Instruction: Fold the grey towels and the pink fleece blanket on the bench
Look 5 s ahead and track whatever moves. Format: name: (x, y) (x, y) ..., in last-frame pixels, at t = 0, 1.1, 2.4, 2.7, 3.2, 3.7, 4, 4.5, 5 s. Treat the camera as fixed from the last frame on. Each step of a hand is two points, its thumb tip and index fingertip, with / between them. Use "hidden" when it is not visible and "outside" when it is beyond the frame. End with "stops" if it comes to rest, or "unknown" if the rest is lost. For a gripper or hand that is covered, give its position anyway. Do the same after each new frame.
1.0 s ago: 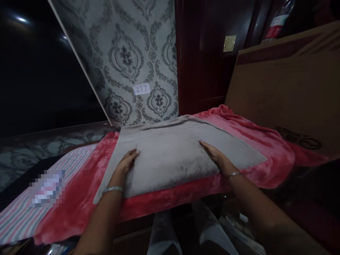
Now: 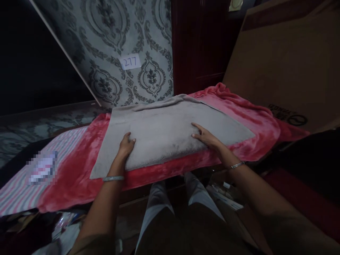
left hand: (135, 140)/(131, 132) (130, 159)/(125, 156) (128, 168)/(129, 168) (129, 169)/(129, 167) (167, 156)/(170, 152) (164, 158)/(173, 153) (157, 163)/(162, 153) (131, 172)/(129, 163) (130, 173)/(129, 167)
right hand: (191, 135)/(190, 123) (204, 146)/(207, 147) (208, 150)/(208, 150) (209, 150)/(209, 148) (180, 153)/(176, 152) (181, 154)/(178, 152) (185, 152)/(181, 149) (192, 152)/(187, 144) (192, 152)/(187, 144)

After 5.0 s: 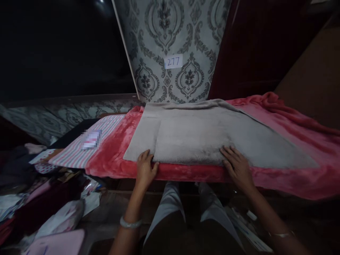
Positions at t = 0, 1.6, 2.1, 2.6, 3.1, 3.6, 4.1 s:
folded grey towel: (193, 138) (183, 134) (187, 141) (188, 133) (187, 136) (191, 136) (198, 139)
right hand: (224, 159)/(218, 150) (227, 118)/(223, 111) (218, 126)/(215, 126) (217, 115)/(215, 107) (217, 124)/(214, 124) (221, 156)/(215, 158) (210, 159)/(210, 158)

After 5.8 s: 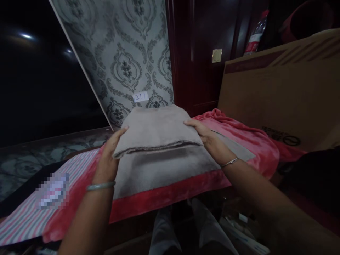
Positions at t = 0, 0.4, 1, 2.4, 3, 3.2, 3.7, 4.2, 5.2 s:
folded grey towel: (157, 129) (162, 158) stops
left hand: (130, 134)/(130, 130) (145, 164)/(143, 160) (147, 167)/(142, 162) (144, 176)/(140, 166) (143, 175)/(140, 166) (143, 175)/(139, 166) (144, 176)/(141, 166) (143, 172)/(133, 160) (179, 170)/(180, 160)
right hand: (183, 126)/(179, 124) (183, 158)/(185, 156) (183, 163)/(183, 154) (178, 182)/(175, 184) (175, 182)/(174, 185) (178, 183)/(176, 187) (177, 185)/(173, 186) (181, 186)/(176, 187) (182, 202)/(176, 197)

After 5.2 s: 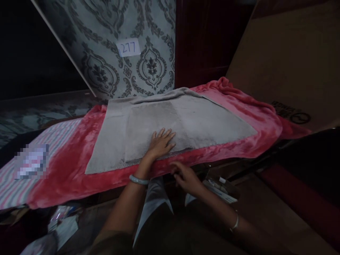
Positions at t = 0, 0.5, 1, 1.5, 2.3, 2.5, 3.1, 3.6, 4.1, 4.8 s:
folded grey towel: (154, 130) (153, 131) (154, 131) (155, 131) (156, 131) (155, 131) (155, 130) (156, 135) stops
left hand: (174, 144)/(175, 133) (174, 145)/(174, 133) (160, 144)/(162, 135) (126, 147)/(122, 142) (129, 143)/(124, 139) (131, 144)/(127, 138) (133, 146)/(124, 135) (129, 154)/(124, 143) (131, 131)/(126, 127) (131, 133)/(123, 127)
right hand: (175, 174)/(168, 170) (174, 157)/(173, 159) (197, 146)/(194, 144) (188, 138)/(190, 130) (184, 136)/(185, 129) (182, 137)/(183, 128) (184, 137)/(183, 128) (189, 138)/(186, 129) (178, 125)/(178, 119) (175, 120)/(173, 122)

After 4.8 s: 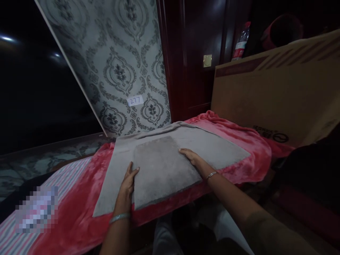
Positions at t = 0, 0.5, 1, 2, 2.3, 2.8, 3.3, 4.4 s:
folded grey towel: (161, 169) (160, 169) (220, 152) outside outside outside outside outside
left hand: (140, 167)/(132, 162) (132, 159)/(130, 158) (196, 126)/(189, 116) outside outside outside outside (166, 165)/(163, 155)
right hand: (178, 151)/(176, 153) (175, 151)/(172, 152) (292, 146)/(278, 133) unknown

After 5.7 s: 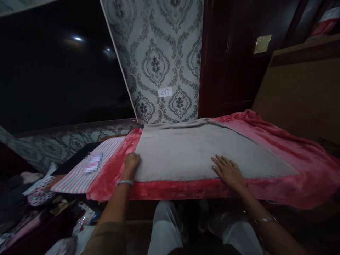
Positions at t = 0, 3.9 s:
large grey towel: (197, 151) (182, 143)
left hand: (138, 154)/(135, 157) (145, 131)/(144, 133)
right hand: (214, 167)/(211, 159) (222, 125)/(222, 126)

